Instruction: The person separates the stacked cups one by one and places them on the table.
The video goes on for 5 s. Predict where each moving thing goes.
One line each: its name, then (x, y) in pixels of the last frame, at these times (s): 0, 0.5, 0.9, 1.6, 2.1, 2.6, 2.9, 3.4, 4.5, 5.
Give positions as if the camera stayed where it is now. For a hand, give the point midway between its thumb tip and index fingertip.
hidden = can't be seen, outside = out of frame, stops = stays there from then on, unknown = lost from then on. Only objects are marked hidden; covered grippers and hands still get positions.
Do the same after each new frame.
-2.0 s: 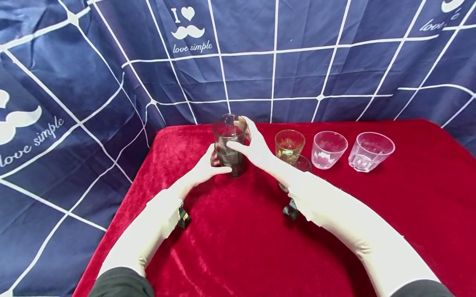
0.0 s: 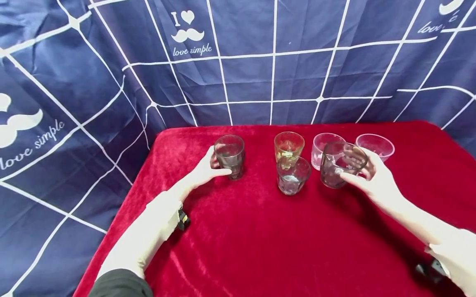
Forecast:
dark smoky transparent cup: (342, 163) (336, 176) stops
frosted gray cup: (231, 153) (231, 153) (231, 153) (231, 153) (231, 153) (231, 153) (231, 153) (231, 153) (231, 152) (233, 143)
right hand: (356, 161) (349, 175) (350, 177) (360, 154) (300, 138) (257, 135) (247, 141) (242, 147) (239, 147) (242, 135)

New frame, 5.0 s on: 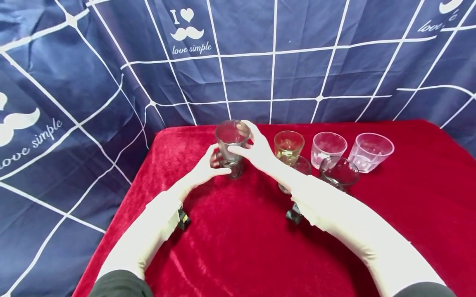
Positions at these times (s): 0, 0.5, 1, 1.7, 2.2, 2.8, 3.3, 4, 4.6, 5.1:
frosted gray cup: (233, 142) (249, 128) (309, 114) (407, 134) (407, 160) (388, 176) stops
small gray transparent cup: (232, 166) (232, 166) (232, 166) (232, 166) (232, 166) (232, 166) (232, 166) (231, 160) (235, 156) (269, 177)
left hand: (233, 158) (233, 158) (233, 158) (233, 158) (233, 158) (233, 158) (233, 158) (233, 157) (236, 154) (269, 174)
right hand: (242, 134) (261, 121) (327, 109) (430, 129) (426, 156) (405, 174) (402, 177) stops

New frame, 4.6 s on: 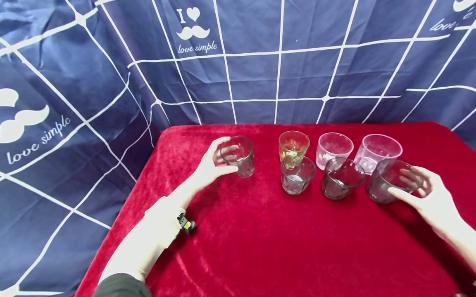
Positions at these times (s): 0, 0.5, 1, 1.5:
small gray transparent cup: (238, 156) (272, 178) (300, 204) (306, 210)
left hand: (240, 154) (273, 175) (302, 201) (308, 208)

